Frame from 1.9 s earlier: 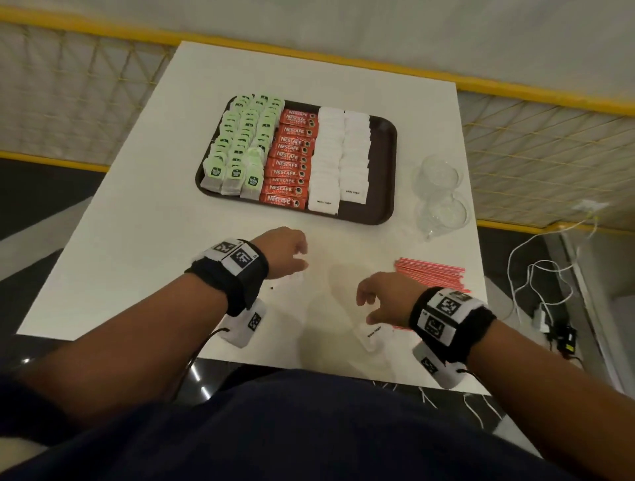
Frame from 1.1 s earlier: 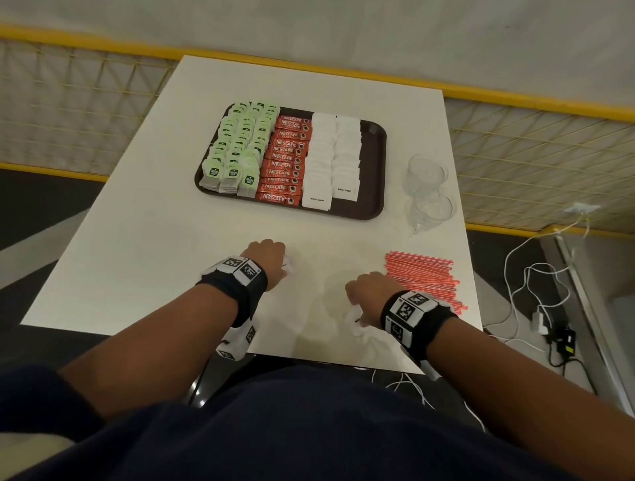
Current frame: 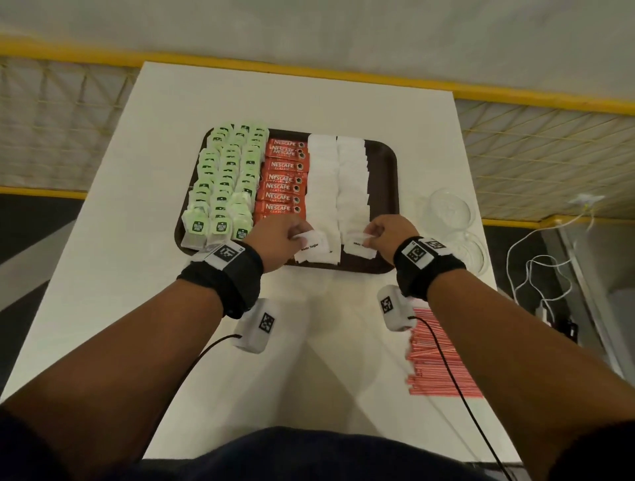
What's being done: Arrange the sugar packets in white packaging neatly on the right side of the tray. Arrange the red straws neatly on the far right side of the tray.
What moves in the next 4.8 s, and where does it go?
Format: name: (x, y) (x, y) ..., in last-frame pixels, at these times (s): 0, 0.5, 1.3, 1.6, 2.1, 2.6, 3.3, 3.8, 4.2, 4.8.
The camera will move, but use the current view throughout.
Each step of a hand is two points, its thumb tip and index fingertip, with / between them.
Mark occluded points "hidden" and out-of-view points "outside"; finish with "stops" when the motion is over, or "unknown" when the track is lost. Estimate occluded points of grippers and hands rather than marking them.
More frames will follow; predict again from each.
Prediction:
white sugar packet: (313, 243) (347, 247) (355, 249) stops
bundle of red straws: (443, 378) (443, 378) (443, 378) (443, 378) (461, 383) (457, 380) (458, 388) (456, 388) (454, 386) (490, 272)
left hand: (305, 237)/(309, 231) (347, 239)/(348, 234) (388, 257)/(385, 258) (434, 335)/(430, 330) (446, 393)/(449, 347) (435, 374)/(442, 354) (434, 374)/(440, 365) (442, 375)/(439, 367) (442, 377)/(441, 365) (490, 287)/(485, 260)
right hand: (364, 240)/(367, 233) (368, 232)/(377, 222) (424, 293)/(430, 288) (459, 354)/(463, 346) (463, 398)/(465, 346) (465, 385)/(464, 362) (467, 386)/(462, 373) (456, 391)/(454, 370) (455, 390)/(451, 370) (461, 294)/(482, 308)

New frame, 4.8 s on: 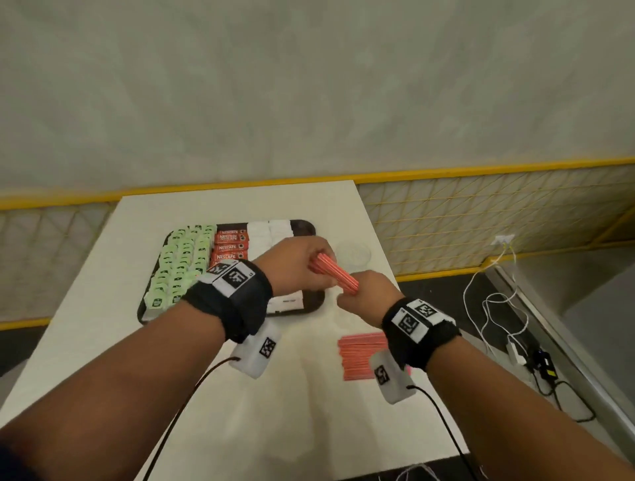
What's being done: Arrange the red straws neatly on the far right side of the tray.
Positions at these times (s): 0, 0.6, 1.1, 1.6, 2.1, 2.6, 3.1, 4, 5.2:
bundle of red straws: (335, 271) (254, 191) (225, 179) (261, 224) (285, 228) (291, 232) (295, 232) (307, 277) (306, 283)
single red straw: hidden hidden hidden hidden hidden hidden hidden (293, 324) (273, 326)
left hand: (339, 281)/(334, 266) (273, 172)/(287, 205) (244, 158)/(243, 193) (291, 212)/(271, 224) (309, 225)/(296, 232) (287, 224)/(300, 239) (287, 236)/(300, 249) (283, 310)/(281, 311) (260, 313)/(261, 317)
right hand: (341, 298)/(351, 303) (250, 244)/(256, 237) (287, 172)/(256, 212) (264, 155)/(246, 174) (277, 197)/(292, 204) (278, 199)/(292, 211) (281, 222)/(288, 232) (298, 268)/(308, 266) (287, 328)/(290, 326)

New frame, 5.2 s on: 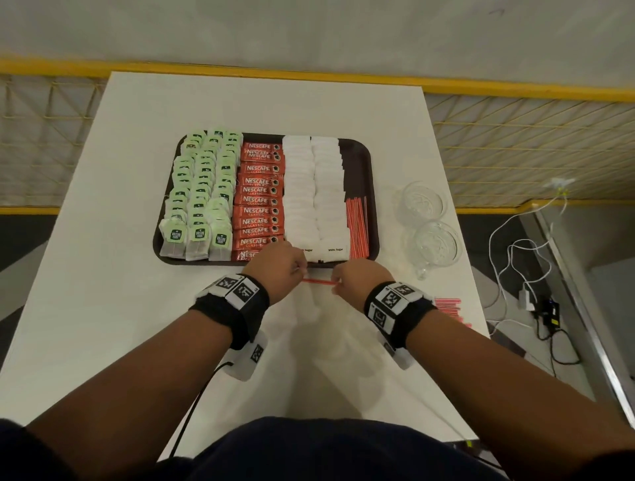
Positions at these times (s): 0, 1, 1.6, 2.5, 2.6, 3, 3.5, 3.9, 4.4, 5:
bundle of red straws: (449, 309) (449, 309) (449, 309) (434, 328) (435, 328) (435, 329) (434, 333) (432, 333) (439, 330) (385, 232)
single red straw: (319, 282) (362, 220) hidden hidden hidden hidden hidden hidden hidden hidden
left hand: (305, 266)/(305, 268) (276, 261)/(283, 257) (292, 260)/(293, 260) (418, 350)/(415, 309) (416, 340)/(415, 309) (417, 331)/(415, 316) (416, 333)/(416, 319) (417, 326)/(415, 315) (426, 333)/(418, 322) (447, 232)/(445, 213)
right hand: (333, 285)/(336, 281) (367, 233)/(369, 243) (368, 237)/(371, 243) (447, 344)/(440, 310) (450, 340)/(444, 312) (435, 341)/(438, 320) (435, 339)/(433, 322) (439, 335)/(432, 322) (433, 334)/(437, 330) (376, 279)/(391, 285)

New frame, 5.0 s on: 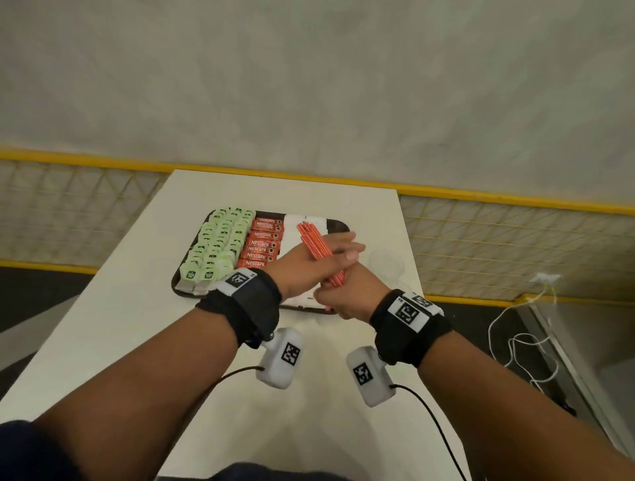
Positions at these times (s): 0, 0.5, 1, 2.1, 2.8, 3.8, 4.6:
bundle of red straws: (321, 254) (231, 206) (219, 218) (262, 232) (270, 239) (305, 225) (340, 231)
left hand: (357, 253)/(364, 248) (256, 181)/(256, 222) (253, 198)/(237, 223) (249, 216)/(272, 249) (272, 235)/(277, 255) (290, 229)/(297, 245) (285, 304)/(288, 304)
right hand: (322, 294)/(329, 296) (307, 210)/(280, 245) (291, 189)/(266, 209) (283, 198)/(290, 215) (268, 196)/(273, 214) (289, 222)/(293, 232) (329, 228)/(342, 230)

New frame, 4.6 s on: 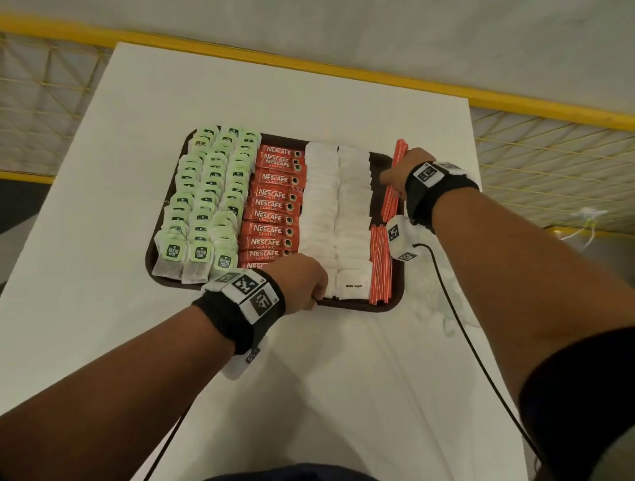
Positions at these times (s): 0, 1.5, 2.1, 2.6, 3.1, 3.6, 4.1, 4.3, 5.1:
bundle of red straws: (394, 181) (378, 185) (381, 196) stops
left hand: (316, 299)/(320, 296) (318, 300)/(319, 297) (317, 301)/(320, 297) (317, 298)/(320, 296) (319, 299)/(321, 296) (320, 300)/(320, 295) (315, 295)/(321, 295) (315, 297)/(319, 295) (150, 251)/(147, 245)
right hand: (376, 174)/(395, 176) (382, 153)/(386, 170) (386, 167)/(393, 177) (377, 155)/(386, 164) (386, 178)/(394, 186) (384, 193)/(391, 195) (388, 200)/(394, 204) (393, 205)/(400, 213) (395, 267)/(401, 266)

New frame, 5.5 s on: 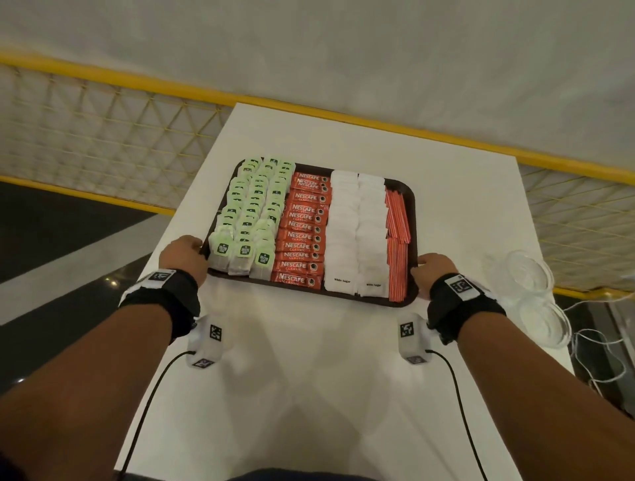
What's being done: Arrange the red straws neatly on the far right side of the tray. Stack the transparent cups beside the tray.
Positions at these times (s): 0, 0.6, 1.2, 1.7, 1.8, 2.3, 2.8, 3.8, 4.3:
brown tray of packets: (312, 232) (286, 214) (285, 207) (280, 205) stops
transparent cup: (522, 276) (522, 276) (522, 276) (522, 276) (522, 276) (521, 272) (514, 269) (399, 202) (352, 195)
transparent cup: (539, 321) (539, 321) (539, 321) (539, 321) (539, 321) (568, 325) (543, 316) (479, 244) (420, 195)
left hand: (201, 252)/(197, 245) (181, 251)/(173, 234) (176, 226)/(169, 218) (422, 214)/(419, 190) (469, 246)/(464, 214) (514, 287)/(528, 238) (513, 291)/(524, 239) (411, 228)/(394, 180) (360, 218)/(346, 172)
right hand: (417, 269)/(416, 273) (385, 253)/(387, 240) (375, 232)/(391, 219) (545, 222)/(545, 210) (595, 256)/(584, 242) (537, 339)/(559, 321) (514, 336)/(533, 300) (467, 271)/(475, 274) (416, 219)/(415, 224)

